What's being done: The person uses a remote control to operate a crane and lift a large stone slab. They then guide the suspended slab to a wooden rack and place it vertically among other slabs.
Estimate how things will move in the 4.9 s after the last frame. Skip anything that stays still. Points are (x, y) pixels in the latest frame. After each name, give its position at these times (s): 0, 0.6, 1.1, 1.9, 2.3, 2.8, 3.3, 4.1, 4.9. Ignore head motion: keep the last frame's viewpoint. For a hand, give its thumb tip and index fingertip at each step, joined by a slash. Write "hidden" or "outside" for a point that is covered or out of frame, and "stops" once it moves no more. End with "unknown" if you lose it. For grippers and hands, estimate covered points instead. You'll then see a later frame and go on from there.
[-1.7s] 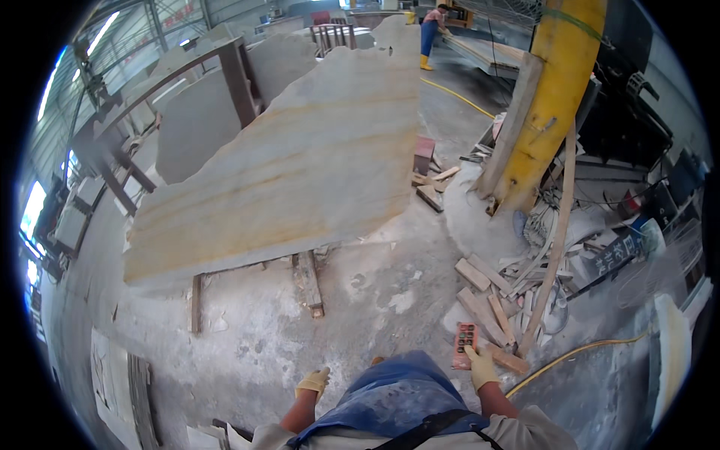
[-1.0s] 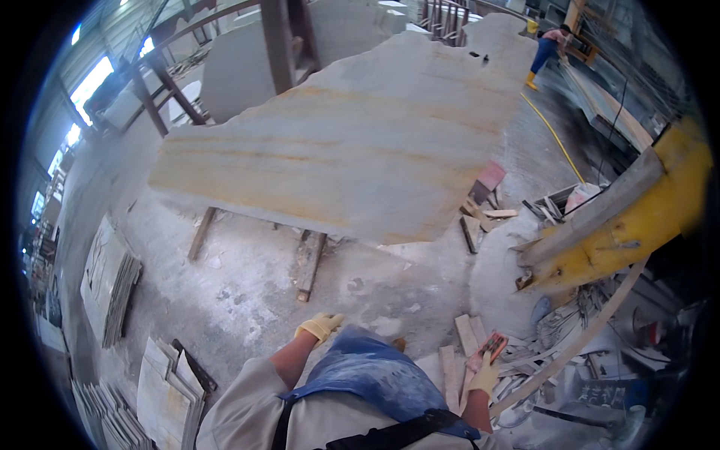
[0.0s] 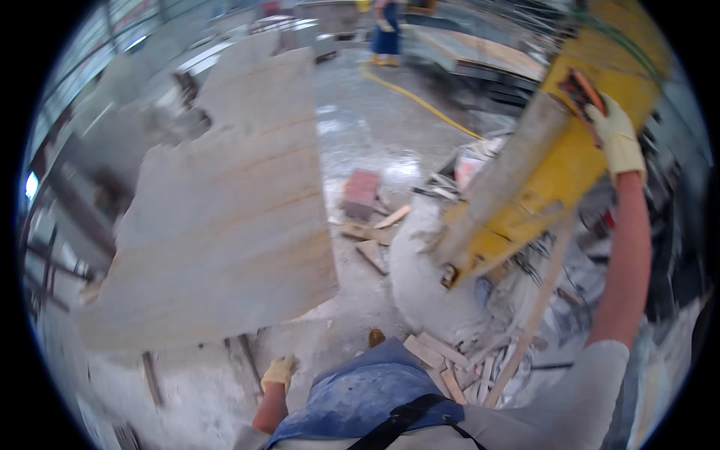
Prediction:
orange crane remote control: (585, 99) (565, 94) (549, 87) (562, 95) stops
left hand: (295, 363)/(294, 359) (306, 354)/(305, 357) (283, 334)/(288, 339) (191, 170)/(168, 144) (191, 156)/(179, 131) (190, 155)/(180, 141) (201, 150)/(189, 149) (194, 154)/(188, 152) (152, 155)/(146, 160)
right hand: (593, 107)/(601, 95) (574, 88)/(579, 81) (543, 82)/(552, 67) (272, 32)/(277, 59) (300, 38)/(299, 56) (301, 59)/(304, 49) (312, 52)/(326, 56) (314, 70)/(315, 64) (413, 303)/(410, 311)

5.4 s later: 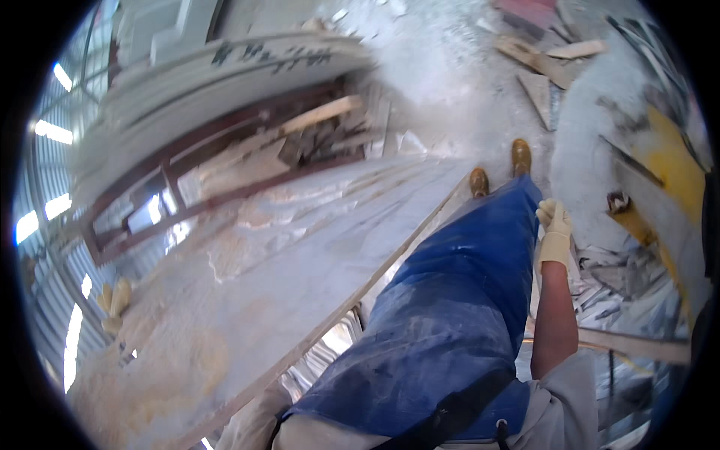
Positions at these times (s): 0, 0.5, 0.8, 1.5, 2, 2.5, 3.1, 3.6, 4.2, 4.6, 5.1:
large grey stone slab with tan veins: (259, 292) (232, 321) (232, 322) (237, 210) (263, 267) (374, 299) hidden hidden hidden hidden hidden
left hand: (105, 307)/(101, 294) (111, 285)/(107, 272) (114, 279)/(109, 264) (105, 282)/(94, 259) (113, 270)/(98, 263) (218, 307)/(200, 310) (457, 349)/(464, 339) (495, 365)/(500, 358) (514, 404)/(520, 397) (527, 409)/(529, 403) (574, 425)/(576, 417)
right hand: (562, 205)/(552, 206) (582, 194)/(576, 197) (575, 190)/(567, 191) (549, 253)/(540, 248) (508, 337)/(503, 328) (460, 366)/(460, 356) (398, 362)/(399, 357) (418, 379)/(420, 374) (458, 397)/(460, 395) (491, 425)/(493, 421) (520, 429)/(521, 424)

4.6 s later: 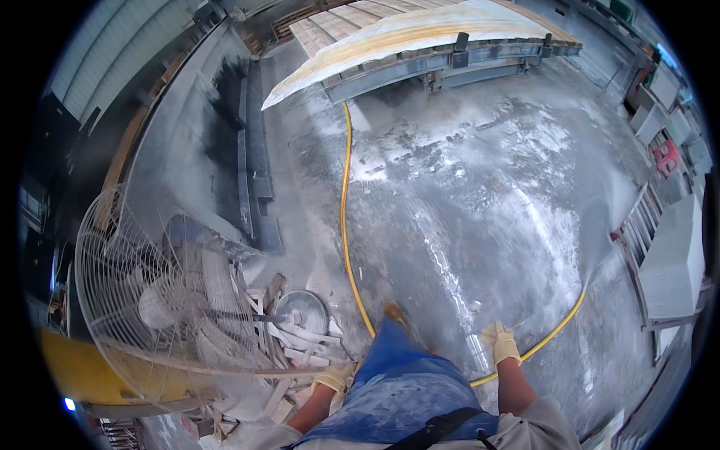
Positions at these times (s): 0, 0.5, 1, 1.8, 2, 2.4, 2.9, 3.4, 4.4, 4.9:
long white stone slab with orange streaks: (399, 35) (399, 35) (399, 35) (399, 35) (399, 35) (369, 44) (364, 49) (366, 51) (371, 50) (376, 53)
left hand: (352, 370)/(354, 369) (331, 243)/(330, 254) (302, 212)/(304, 209) (264, 104)/(266, 110) (268, 93)/(267, 96) (281, 91)/(281, 99) (282, 92)/(282, 104) (282, 93)/(281, 105) (283, 89)/(282, 102) (277, 104)/(279, 109)
right hand: (497, 327)/(491, 328) (467, 263)/(460, 273) (401, 159)/(400, 166) (352, 113)/(349, 122) (340, 100)/(336, 110) (325, 92)/(319, 95) (313, 86)/(319, 84) (313, 88)/(319, 86) (313, 95)/(318, 95) (322, 96)/(321, 100)

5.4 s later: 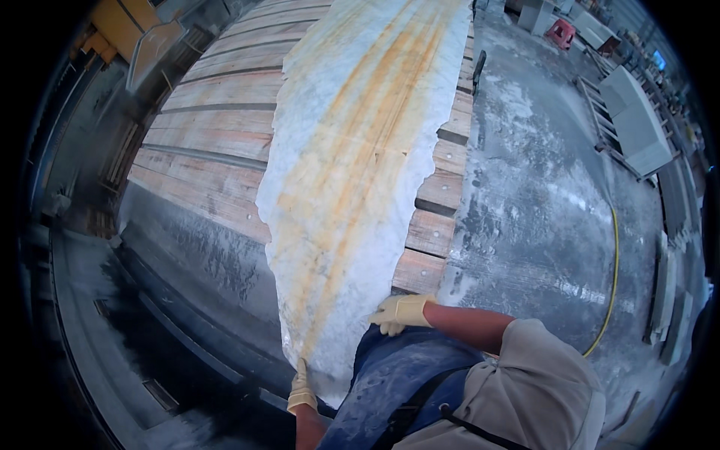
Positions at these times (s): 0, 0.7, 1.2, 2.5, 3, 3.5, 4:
left hand: (299, 358)/(309, 364) (303, 363)/(308, 375) (303, 364)/(306, 381) (304, 379)/(308, 397) (297, 377)/(304, 393) (298, 368)/(310, 378) (288, 308)/(292, 310)
right hand: (377, 303)/(372, 311) (352, 266)/(348, 240) (354, 243)/(349, 219) (357, 289)/(357, 284) (363, 312)/(342, 298) (334, 310)/(352, 302) (334, 302)/(355, 306)

